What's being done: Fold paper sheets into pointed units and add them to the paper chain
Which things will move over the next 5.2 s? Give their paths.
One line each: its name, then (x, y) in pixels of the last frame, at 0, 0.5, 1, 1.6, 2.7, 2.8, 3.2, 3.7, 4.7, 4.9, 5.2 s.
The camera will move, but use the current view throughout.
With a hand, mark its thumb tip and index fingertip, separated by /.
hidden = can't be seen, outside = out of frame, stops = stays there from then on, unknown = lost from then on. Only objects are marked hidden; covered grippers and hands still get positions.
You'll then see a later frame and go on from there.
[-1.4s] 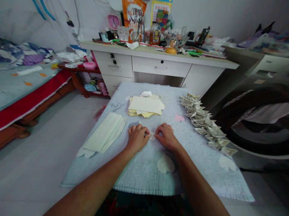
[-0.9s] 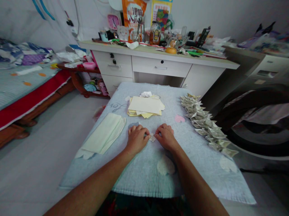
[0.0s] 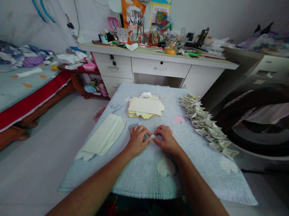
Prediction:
left hand: (150, 139)/(151, 136) (150, 135)/(151, 135) (151, 135)/(151, 133) (150, 133)/(147, 132) (145, 138)/(148, 138) (145, 139)/(148, 138) (149, 140)/(148, 141) (148, 139)/(148, 141) (147, 137)/(146, 139) stops
right hand: (153, 139)/(154, 137) (153, 139)/(153, 133) (151, 134)/(154, 139) (149, 135)/(151, 135) (155, 138)/(151, 137) (154, 139)/(150, 138) (153, 139)/(150, 139) (153, 138)/(151, 139) (152, 135)/(152, 137) stops

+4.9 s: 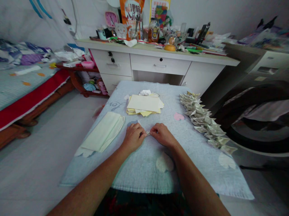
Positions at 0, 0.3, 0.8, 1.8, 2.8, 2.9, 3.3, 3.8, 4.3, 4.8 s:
left hand: (146, 134)/(145, 136) (146, 135)/(144, 136) (146, 135)/(144, 133) (146, 134)/(146, 135) (146, 133)/(146, 133) (146, 133)/(145, 133) (145, 133)/(144, 134) (146, 133)/(144, 130) stops
right hand: (151, 132)/(151, 134) (151, 132)/(151, 134) (150, 133)/(151, 131) (151, 134)/(151, 133) (149, 132)/(149, 133) (149, 132)/(149, 133) (148, 133)/(148, 133) (149, 133)/(148, 134) (148, 137)/(151, 133) (149, 132)/(151, 132)

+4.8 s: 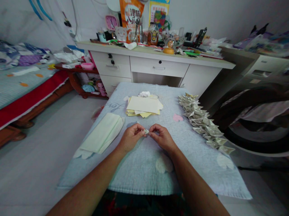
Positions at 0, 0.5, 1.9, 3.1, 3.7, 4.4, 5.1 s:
small folded paper unit: (146, 132) (147, 132) (148, 133) (147, 134) (147, 131) (151, 127) (146, 131)
left hand: (146, 132)/(145, 132) (146, 132)/(146, 132) (148, 134)/(147, 134) (148, 135)/(147, 138) (146, 131)/(146, 131) (152, 139)/(146, 126) (149, 135)/(150, 129)

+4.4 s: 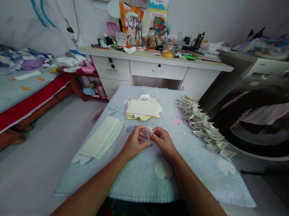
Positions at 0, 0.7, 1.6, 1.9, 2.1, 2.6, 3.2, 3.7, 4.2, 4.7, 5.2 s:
small folded paper unit: (150, 130) (145, 135) (146, 133) (145, 136) (146, 136) (146, 135) (144, 135) (146, 137) (145, 136) stops
left hand: (151, 143)/(145, 129) (148, 139)/(149, 133) (139, 129)/(142, 131) (141, 132)/(144, 134) (141, 132)/(144, 133) (141, 131)/(143, 133) (144, 135)/(143, 136) (144, 134)/(143, 137) (145, 135)/(143, 136) (144, 135)/(143, 137) (143, 133)/(143, 135)
right hand: (149, 134)/(152, 136) (147, 137)/(149, 135) (154, 131)/(152, 134) (148, 137)/(150, 130) (142, 147)/(146, 127) (147, 136)/(146, 137) (146, 137)/(147, 139) (146, 138)/(147, 142) (147, 137)/(148, 140) (145, 136)/(147, 138) (147, 130)/(148, 136)

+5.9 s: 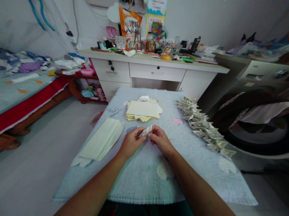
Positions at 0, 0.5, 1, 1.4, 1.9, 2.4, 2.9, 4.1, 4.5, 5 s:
small folded paper unit: (146, 131) (147, 131) (148, 134) (147, 134) (146, 133) (148, 134) (148, 135) (145, 127) (173, 114) (193, 104)
left hand: (146, 137)/(147, 130) (148, 137)/(148, 132) (145, 135)/(147, 134) (146, 136)/(144, 134) (145, 135)/(143, 136) (147, 137)/(145, 137) (149, 138)/(143, 139) (143, 129)/(142, 129) (144, 132)/(143, 130) (145, 133)/(144, 131)
right hand: (148, 135)/(150, 134) (147, 135)/(150, 133) (149, 134)/(153, 133) (148, 134)/(151, 133) (147, 137)/(146, 135) (149, 137)/(148, 136) (150, 136)/(149, 138) (153, 134)/(152, 136) (184, 120)/(181, 119) (202, 106)/(198, 104)

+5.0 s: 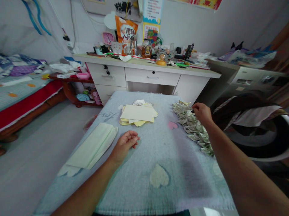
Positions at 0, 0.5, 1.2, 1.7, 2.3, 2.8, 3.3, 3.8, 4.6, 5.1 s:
left hand: (138, 138)/(137, 136) (137, 138)/(136, 137) (136, 149)/(140, 143) (134, 141)/(136, 137) (131, 121)/(128, 119) (132, 123)/(132, 120) (133, 126)/(131, 122) (136, 125)/(136, 124) (136, 123)/(137, 123) (135, 121)/(136, 123)
right hand: (195, 109)/(192, 108) (195, 106)/(192, 105) (141, 122)/(139, 121) (145, 121)/(142, 118) (147, 117)/(144, 117) (137, 123)/(134, 120) (136, 122)/(135, 122) (136, 121)/(136, 123) (141, 118)/(140, 118) (144, 113)/(141, 113)

